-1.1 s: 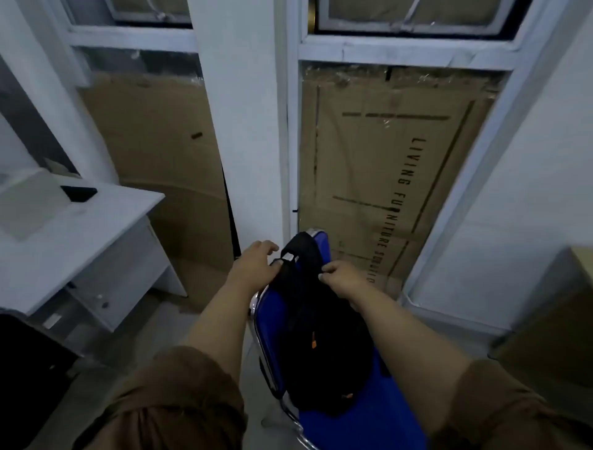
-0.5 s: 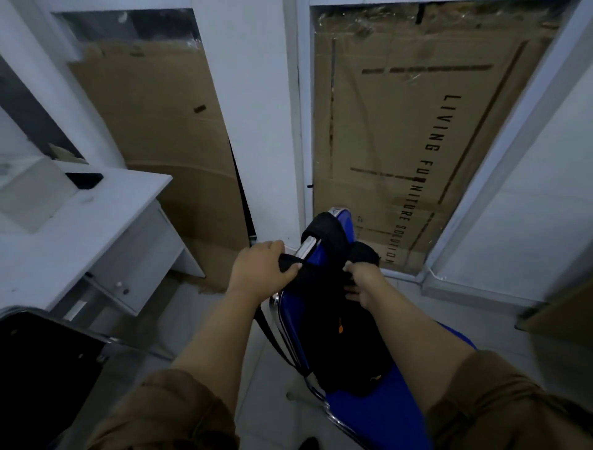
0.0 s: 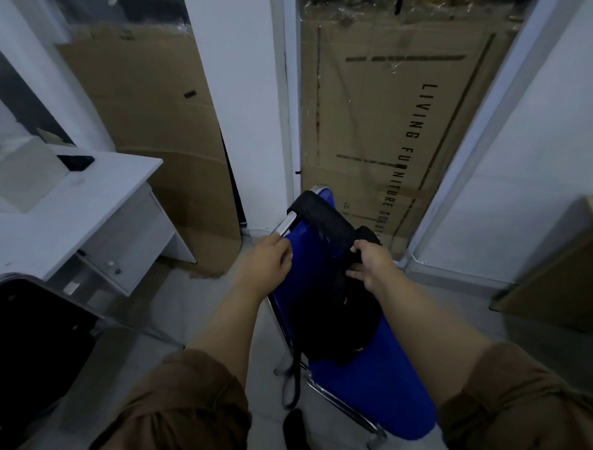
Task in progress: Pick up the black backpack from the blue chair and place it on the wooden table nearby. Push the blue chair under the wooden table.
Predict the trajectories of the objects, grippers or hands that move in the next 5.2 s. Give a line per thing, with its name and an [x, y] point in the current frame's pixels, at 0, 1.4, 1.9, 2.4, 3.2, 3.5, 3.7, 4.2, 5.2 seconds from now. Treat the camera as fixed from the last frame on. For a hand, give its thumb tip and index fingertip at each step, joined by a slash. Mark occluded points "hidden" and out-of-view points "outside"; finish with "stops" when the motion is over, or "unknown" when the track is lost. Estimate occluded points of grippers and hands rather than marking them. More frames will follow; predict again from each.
black backpack: [335, 297] [382, 307] [508, 323] outside outside outside outside outside outside
left hand: [290, 253]/[287, 253] [426, 238]/[425, 244] [533, 295]/[523, 285] outside unknown
right hand: [351, 250]/[349, 250] [457, 234]/[456, 240] outside outside unknown

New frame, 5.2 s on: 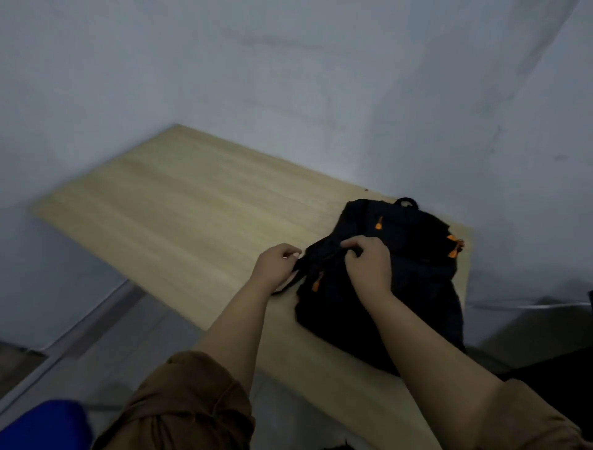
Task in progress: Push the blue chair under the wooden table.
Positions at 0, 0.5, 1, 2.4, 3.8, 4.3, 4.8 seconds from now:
black backpack: [394, 283] [344, 277] stops
blue chair with chrome frame: [48, 427] [48, 427] [48, 427] [67, 448] [168, 314] [172, 308] [175, 289]
left hand: [296, 256]/[299, 255] outside outside outside outside outside [49, 259]/[32, 243]
right hand: [352, 253]/[340, 247] [27, 432]/[6, 434] outside outside outside [46, 367]/[23, 320] [97, 315]/[74, 272]

